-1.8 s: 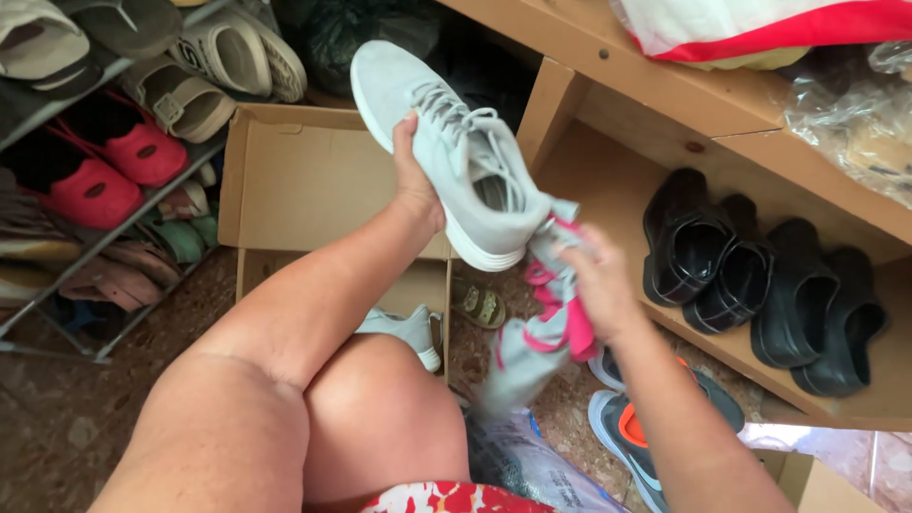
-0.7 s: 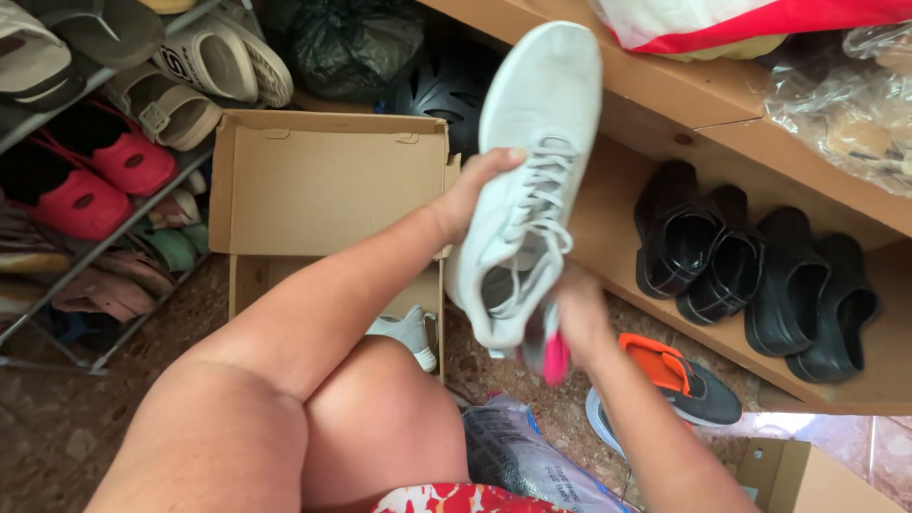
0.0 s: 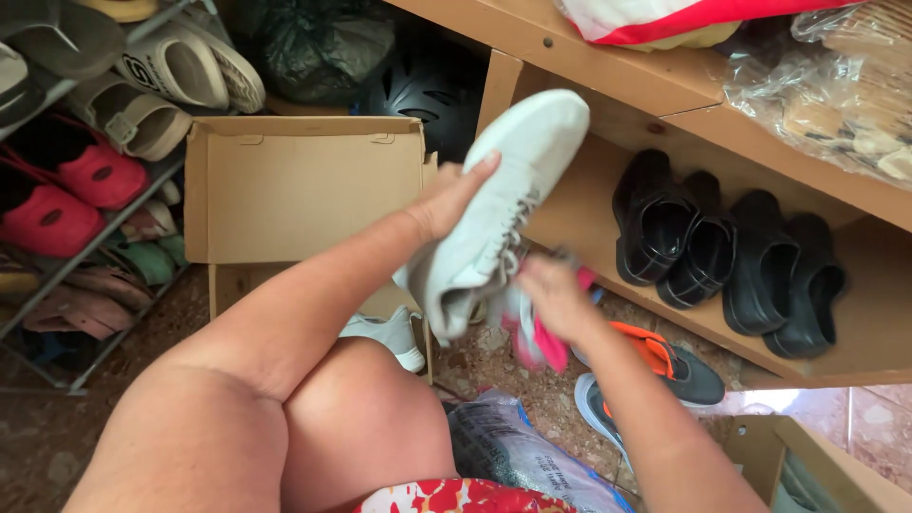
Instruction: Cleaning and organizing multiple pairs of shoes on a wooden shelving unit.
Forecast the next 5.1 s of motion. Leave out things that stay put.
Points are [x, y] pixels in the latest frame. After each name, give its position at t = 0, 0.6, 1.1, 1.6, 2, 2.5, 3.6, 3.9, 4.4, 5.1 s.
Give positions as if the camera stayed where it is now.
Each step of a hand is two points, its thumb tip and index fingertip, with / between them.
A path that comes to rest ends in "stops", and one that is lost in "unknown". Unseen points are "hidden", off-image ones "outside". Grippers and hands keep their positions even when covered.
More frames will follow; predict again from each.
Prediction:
light grey sneaker: [496, 211] [516, 229] [417, 287] [378, 251] [379, 268] [346, 204] [279, 297] stops
light grey sneaker: [380, 335] [380, 335] [380, 335] [380, 335] [333, 329] [196, 307] [487, 264] [525, 264] [509, 282] [513, 328]
grey and pink cloth: [542, 321] [538, 380] [518, 284] [500, 281] [498, 300] [477, 298] [585, 362] [564, 359] [589, 367] [623, 369]
black and white patterned headband: hidden hidden [253, 317] [253, 317] [253, 317] [98, 321] [430, 189] [468, 196] [472, 195] [513, 198]
left hand: [497, 159]/[495, 193] [503, 181]/[516, 205] [394, 251]/[382, 195] [366, 363]/[362, 293] [357, 335]/[343, 297] [192, 309]/[201, 267] [480, 262]/[500, 255] [524, 276]/[531, 258] [509, 289]/[526, 289] [504, 193]/[546, 153]
right hand: [517, 276]/[512, 277] [528, 323]/[533, 330] [500, 296]/[506, 289] [466, 263]/[481, 263] [463, 276]/[473, 275] [444, 253]/[452, 257] [593, 269]/[552, 270] [618, 290]/[577, 269] [611, 269]/[575, 274] [584, 337]/[573, 332]

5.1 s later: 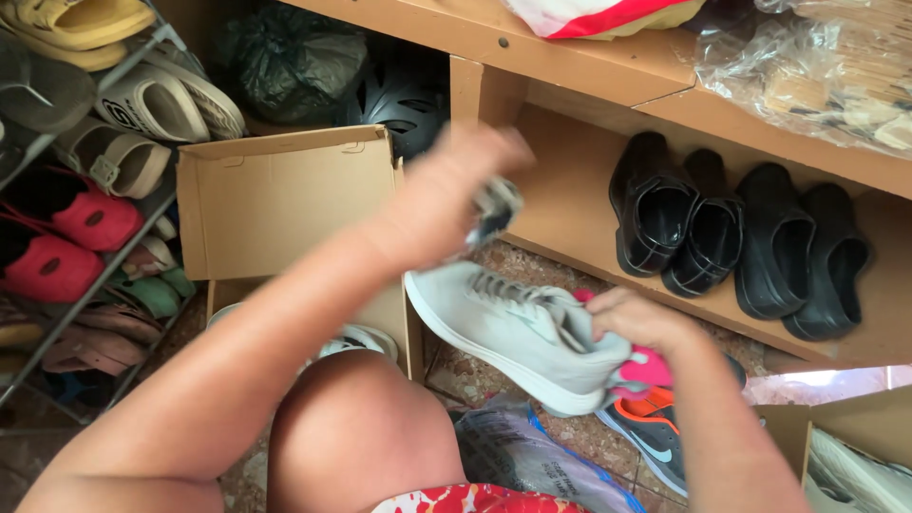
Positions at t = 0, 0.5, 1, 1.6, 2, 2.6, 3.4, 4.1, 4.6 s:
light grey sneaker: [516, 336] [526, 324] [540, 313] [502, 248] [467, 265] [464, 281] [450, 276] [450, 249] [463, 247]
grey and pink cloth: [638, 366] [648, 362] [654, 364] [565, 375] [545, 382] [483, 174] [505, 292] [490, 278] [500, 277]
black and white patterned headband: [493, 208] [400, 148] [412, 70] hidden hidden hidden hidden hidden hidden
left hand: [482, 204]/[520, 158] [366, 115]/[342, 114] [436, 85]/[416, 96] [447, 236]/[457, 213] [434, 217]/[472, 219] [453, 221]/[497, 232] [441, 215]/[481, 223] [429, 207]/[477, 223] [443, 210]/[482, 221]
right hand: [595, 336]/[583, 331] [613, 324]/[597, 311] [624, 322]/[610, 307] [560, 315]/[547, 297] [519, 328]/[520, 294] [464, 190]/[518, 151] [486, 215]/[507, 195] [449, 303]/[448, 260] [461, 313]/[455, 275]

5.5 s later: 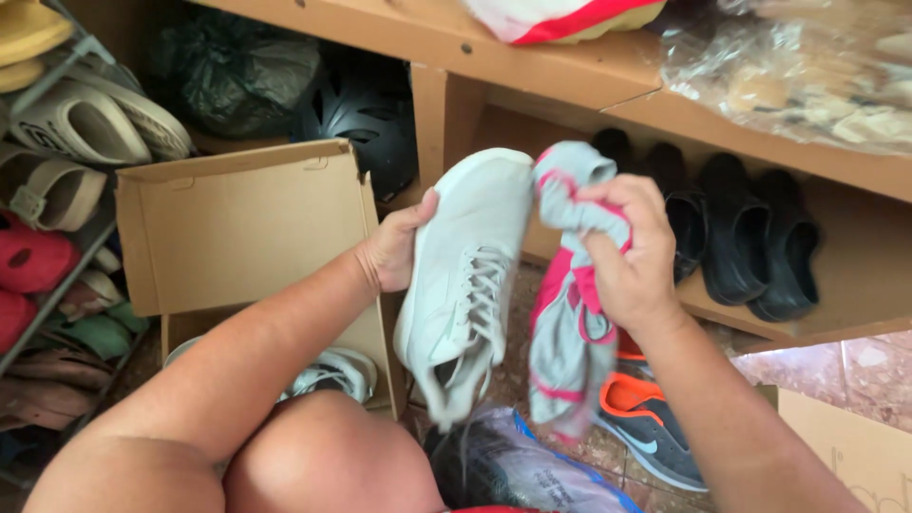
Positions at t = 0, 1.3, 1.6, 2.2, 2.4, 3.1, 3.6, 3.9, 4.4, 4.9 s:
light grey sneaker: [463, 282] [487, 300] [472, 287] [417, 237] [409, 225] [428, 202] [455, 198] [434, 211] stops
grey and pink cloth: [573, 285] [527, 365] [574, 249] [514, 359] [575, 292] [560, 341] [524, 340] [532, 268] [509, 340] [542, 323]
left hand: [431, 189]/[492, 207] [507, 223]/[490, 212] [453, 167]/[484, 203] [345, 152]/[393, 168] [310, 151]/[372, 153] [325, 147]/[363, 164] [408, 161]/[434, 154] [436, 181]/[409, 183] [373, 161]/[393, 173] [369, 161]/[412, 169]
right hand: [577, 240]/[574, 211] [540, 280]/[514, 269] [571, 210]/[585, 176] [534, 337]/[511, 317] [559, 270]/[538, 237] [544, 271]/[554, 232] [587, 242]/[541, 247] [529, 233]/[538, 212] [523, 310]/[522, 295] [560, 280]/[561, 263]

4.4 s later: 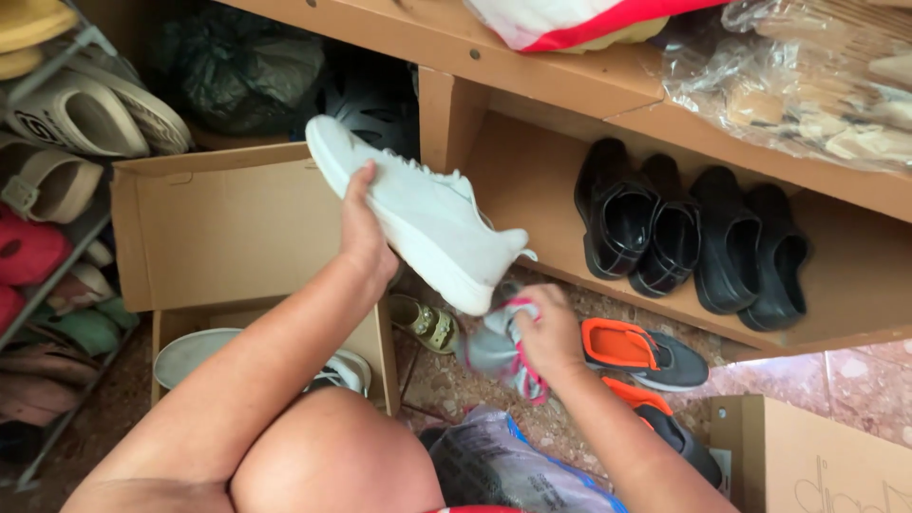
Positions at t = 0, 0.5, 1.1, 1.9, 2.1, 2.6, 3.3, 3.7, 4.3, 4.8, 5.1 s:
light grey sneaker: [235, 356] [235, 356] [235, 356] [235, 356] [235, 356] [265, 372] [300, 379] [316, 385] stops
light grey sneaker: [420, 214] [425, 216] [416, 199] [393, 207] [370, 218] [344, 287] [362, 274] [360, 270] [357, 269] [319, 264] [264, 240]
grey and pink cloth: [506, 345] [539, 327] [525, 351] [461, 351] [471, 338] [466, 350] [477, 353] [470, 354] [468, 351] [456, 352] [439, 350]
left hand: [370, 162]/[390, 173] [366, 163]/[409, 170] [380, 168]/[422, 160] [367, 199]/[337, 174] [310, 332]/[326, 289] [266, 380]/[286, 333] [298, 385]/[303, 339] [313, 387]/[309, 351] [261, 340]/[205, 306] [290, 317]/[329, 269] [270, 309]/[292, 260]
right hand: [521, 315]/[519, 299] [558, 284]/[559, 267] [554, 261]/[516, 281] [436, 291]/[440, 287] [434, 288]/[444, 276] [413, 326]/[443, 292] [430, 318]/[454, 289] [429, 314]/[447, 293] [427, 311]/[443, 293] [418, 308]/[416, 302] [412, 296]/[402, 273]

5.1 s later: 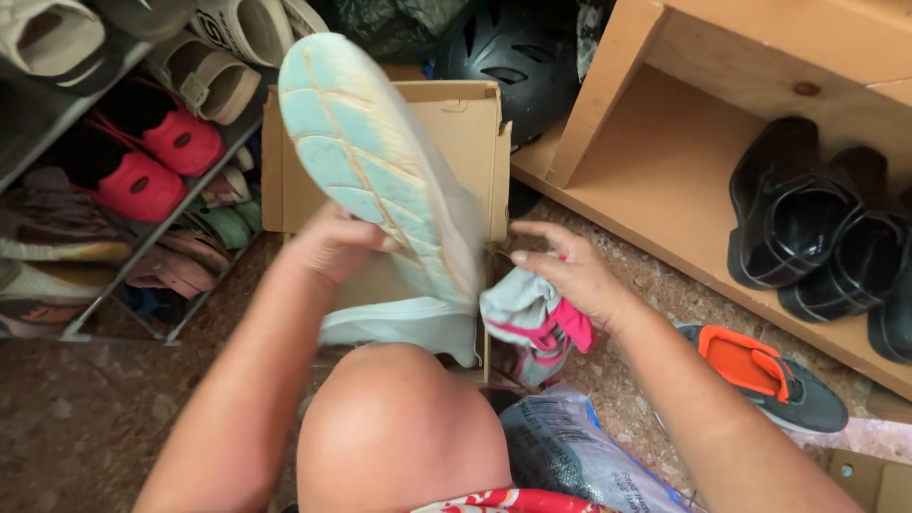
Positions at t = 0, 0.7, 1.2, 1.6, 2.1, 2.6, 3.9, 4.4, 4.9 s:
light grey sneaker: [382, 174] [385, 284] [392, 274] [399, 272] [399, 272] hidden hidden hidden hidden
grey and pink cloth: [534, 322] [544, 314] [553, 330] [556, 332] [559, 338] [522, 332] [552, 344] [533, 347] [526, 349]
Diadora cardboard shoebox: [385, 235] [385, 235] [385, 235] [385, 235] [387, 226] [380, 209] [408, 215] [406, 218] [408, 223]
left hand: [379, 241]/[405, 198] [385, 310]/[378, 263] [453, 328]/[438, 267] [423, 146]/[411, 84] [403, 102]/[395, 72] [418, 210]/[428, 176] [466, 289]/[452, 253] [382, 252]/[319, 278] [392, 254]/[391, 267]
right hand: [519, 259]/[510, 234] [538, 256]/[533, 252] [501, 375]/[478, 329] [499, 383]/[470, 337] [477, 368]/[487, 352] [477, 289]/[485, 268] [502, 349]/[492, 292] [508, 329]/[515, 302] [495, 331]/[494, 271]

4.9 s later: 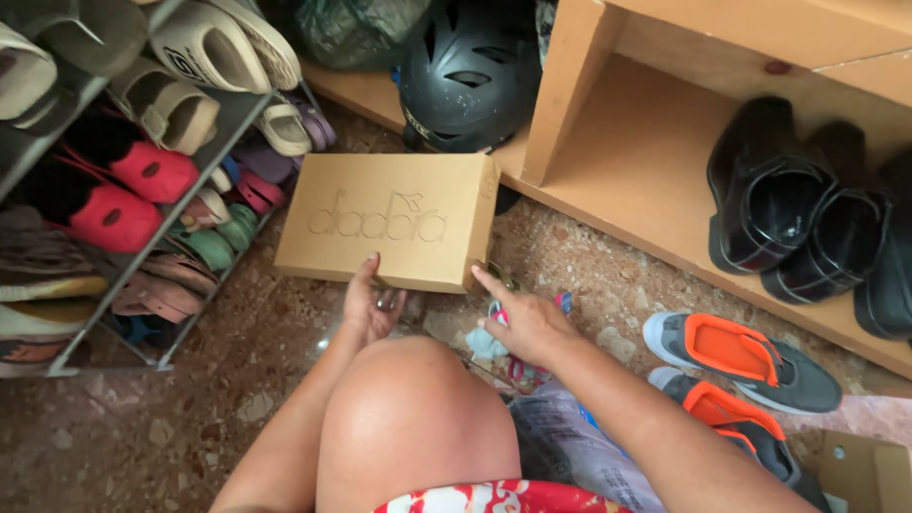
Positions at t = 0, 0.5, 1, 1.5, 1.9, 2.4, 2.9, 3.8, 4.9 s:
grey and pink cloth: [513, 342] [511, 351] [515, 354] [546, 357] [668, 420] [757, 464] [697, 461] [645, 429] [645, 429]
Diadora cardboard shoebox: [388, 222] [378, 223] [385, 222] [381, 229] [511, 289] [611, 314] [533, 296] [673, 324] [611, 209]
left hand: [374, 255]/[376, 267] [406, 266]/[412, 270] [388, 264]/[409, 266] [339, 285]/[359, 263] [442, 332]/[450, 260] [514, 329]/[512, 258] [459, 333]/[476, 277] [435, 245]/[504, 268] [503, 272]/[524, 268]
right hand: [481, 326]/[476, 266] [472, 328]/[477, 290] [481, 335]/[486, 303] [541, 293]/[525, 296] [642, 399]/[617, 345] [726, 421]/[661, 385] [669, 475]/[649, 414] [849, 315]/[810, 306] [603, 336]/[675, 294]

